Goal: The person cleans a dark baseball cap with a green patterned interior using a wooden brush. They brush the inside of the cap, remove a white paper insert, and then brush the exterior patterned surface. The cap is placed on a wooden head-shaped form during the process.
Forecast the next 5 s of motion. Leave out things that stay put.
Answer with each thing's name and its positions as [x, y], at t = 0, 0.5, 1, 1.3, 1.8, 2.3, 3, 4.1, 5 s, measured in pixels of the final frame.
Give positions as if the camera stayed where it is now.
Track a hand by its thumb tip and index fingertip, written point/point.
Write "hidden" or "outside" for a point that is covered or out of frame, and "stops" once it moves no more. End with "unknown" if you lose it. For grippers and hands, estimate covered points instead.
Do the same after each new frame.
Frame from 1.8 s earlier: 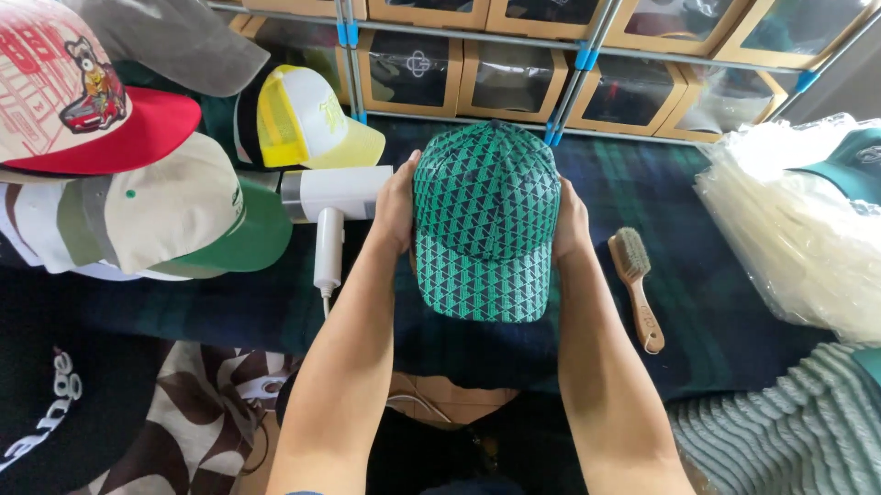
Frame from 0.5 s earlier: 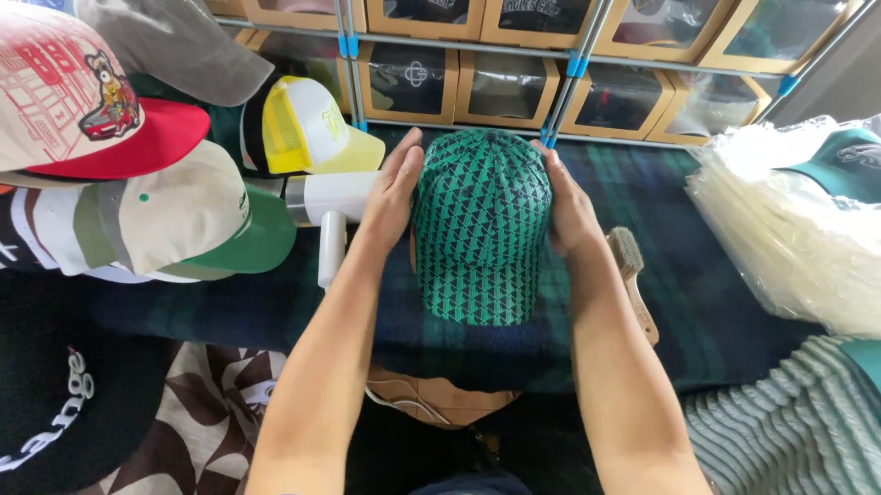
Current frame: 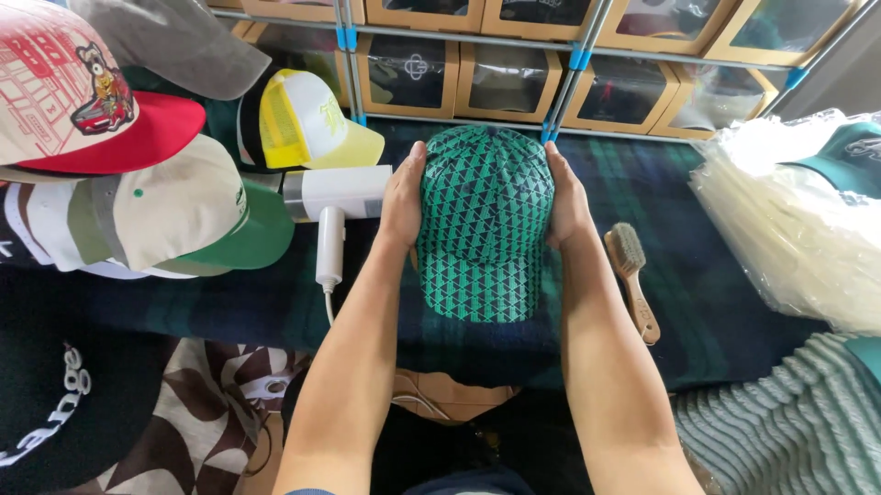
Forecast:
wooden brush: [633, 281] [632, 279] [623, 217] [528, 172] [549, 200] [578, 233] [565, 129] [563, 200] [529, 120]
left hand: [419, 148]/[433, 144] [467, 139]/[446, 113] [449, 151]/[443, 129] [444, 156]/[442, 128] [436, 142]/[442, 125] [451, 129]/[452, 121] [443, 132]/[456, 117] [460, 116]/[463, 122] [448, 117]/[460, 112]
right hand: [556, 148]/[539, 150] [623, 279]/[651, 279] [613, 243]/[632, 230] [541, 207]/[548, 189] [556, 243]/[564, 215] [572, 268]/[581, 242] [570, 136]/[560, 137] [578, 211]/[567, 208] [544, 134]/[536, 134]

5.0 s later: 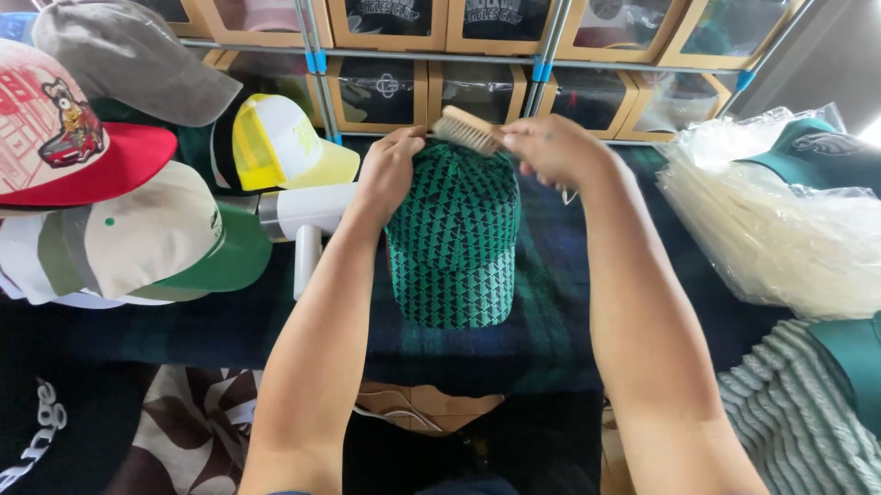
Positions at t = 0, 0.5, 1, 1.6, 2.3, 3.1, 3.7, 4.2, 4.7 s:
wooden brush: [491, 136] [517, 175] [506, 153] [549, 202] [546, 213] [580, 247] [490, 197] [537, 238] [548, 272]
left hand: [416, 137]/[428, 131] [406, 146]/[424, 142] [394, 154]/[418, 155] stops
right hand: [510, 148]/[503, 148] [529, 184]/[525, 188] [526, 164]/[518, 164] [571, 217]/[563, 204] [551, 231]/[550, 211] [582, 268]/[587, 244] [526, 208]/[529, 191] [548, 244]/[538, 246] [550, 297]/[557, 271]

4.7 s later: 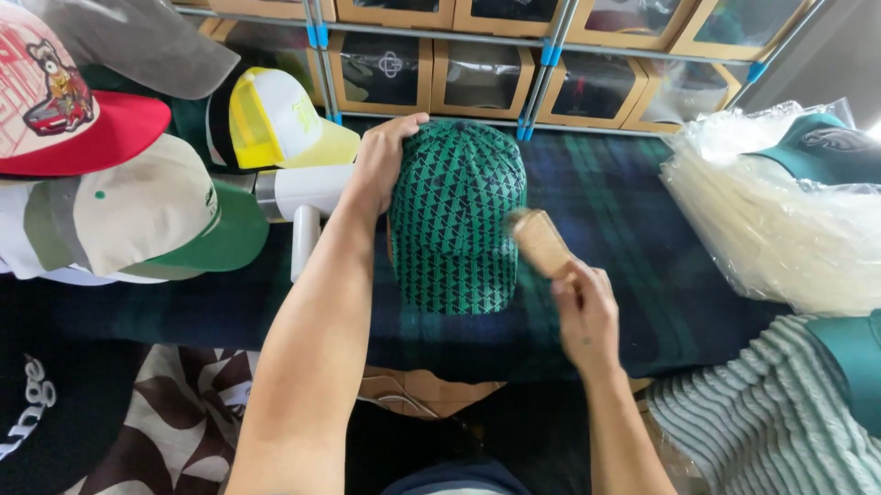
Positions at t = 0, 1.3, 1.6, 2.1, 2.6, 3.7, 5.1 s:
wooden brush: [553, 258] [520, 252] [496, 197] [555, 195] [548, 162] [541, 180] [542, 249]
right hand: [554, 284]/[562, 258] [532, 279]/[537, 256] [524, 225]/[523, 206] [568, 214]/[558, 203] [562, 191]/[559, 191] [541, 175]/[539, 188] [546, 272]/[552, 255]

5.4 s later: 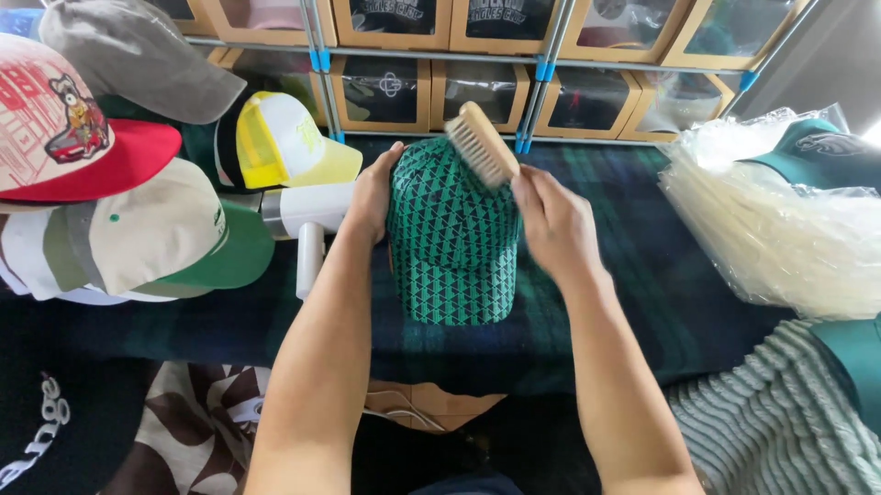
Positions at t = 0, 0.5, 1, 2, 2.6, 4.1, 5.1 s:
wooden brush: [498, 161] [556, 150] [387, 101] [458, 123] [400, 138] [446, 120] [367, 196]
left hand: [406, 138]/[415, 147] [399, 128]/[405, 143] [395, 136]/[402, 128] [433, 124]/[425, 142] [382, 137]/[384, 158] [427, 112]/[424, 136] [358, 208]/[364, 192]
right hand: [522, 184]/[515, 178] [556, 174]/[560, 163] [431, 182]/[442, 153] [452, 210]/[466, 174] [463, 132]/[466, 132] [497, 126]/[490, 122] [453, 108]/[458, 126]

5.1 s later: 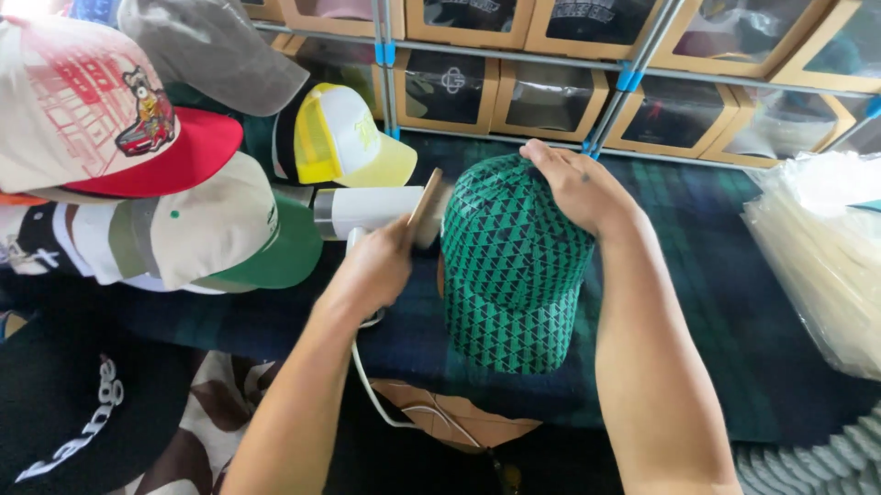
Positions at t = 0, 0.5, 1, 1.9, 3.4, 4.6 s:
wooden brush: [420, 220] [431, 219] [422, 251] [378, 232] [461, 179] [450, 168]
left hand: [410, 233]/[416, 214] [427, 244]/[430, 218] [420, 278]/[414, 245] [371, 251]/[379, 223] [443, 201]/[448, 177] [437, 171]/[436, 186]
right hand: [528, 141]/[526, 153] [542, 152]/[526, 151] [541, 154]/[524, 151] [538, 151]/[522, 149] [546, 158]/[528, 158] [587, 178]/[568, 165]

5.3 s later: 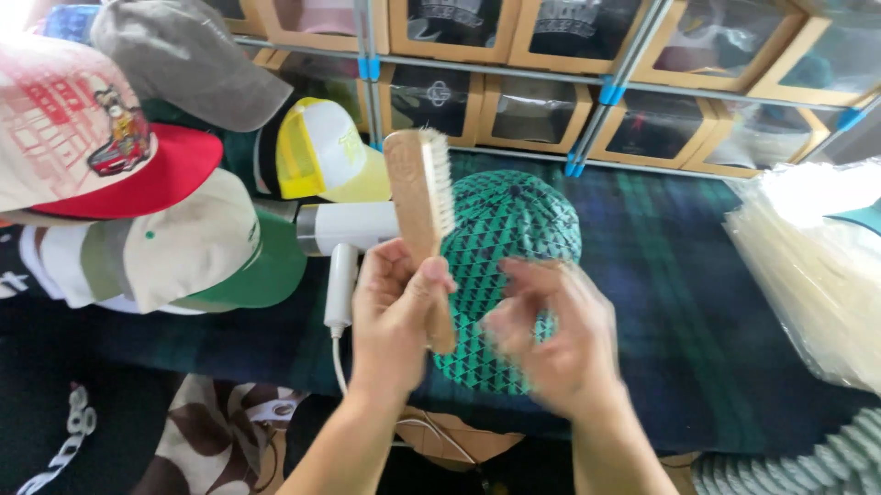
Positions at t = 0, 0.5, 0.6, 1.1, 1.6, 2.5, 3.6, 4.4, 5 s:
wooden brush: [425, 231] [614, 164] [568, 176] [548, 179] [596, 228] [618, 271] [504, 405] [626, 341] [486, 345]
left hand: [436, 263]/[420, 246] [545, 245]/[519, 213] [538, 257]/[512, 213] [533, 268]/[500, 213] [519, 172]/[518, 173] [494, 177]/[501, 177] [387, 372]/[453, 352] [446, 365]/[477, 361] [475, 410]/[458, 348]
right hand: [521, 288]/[524, 272] [614, 243]/[625, 205] [608, 214]/[600, 187] [584, 193]/[569, 185] [616, 252]/[602, 238] [604, 324]/[611, 292] [533, 418]/[518, 388] [631, 370]/[630, 364] [509, 372]/[502, 348]

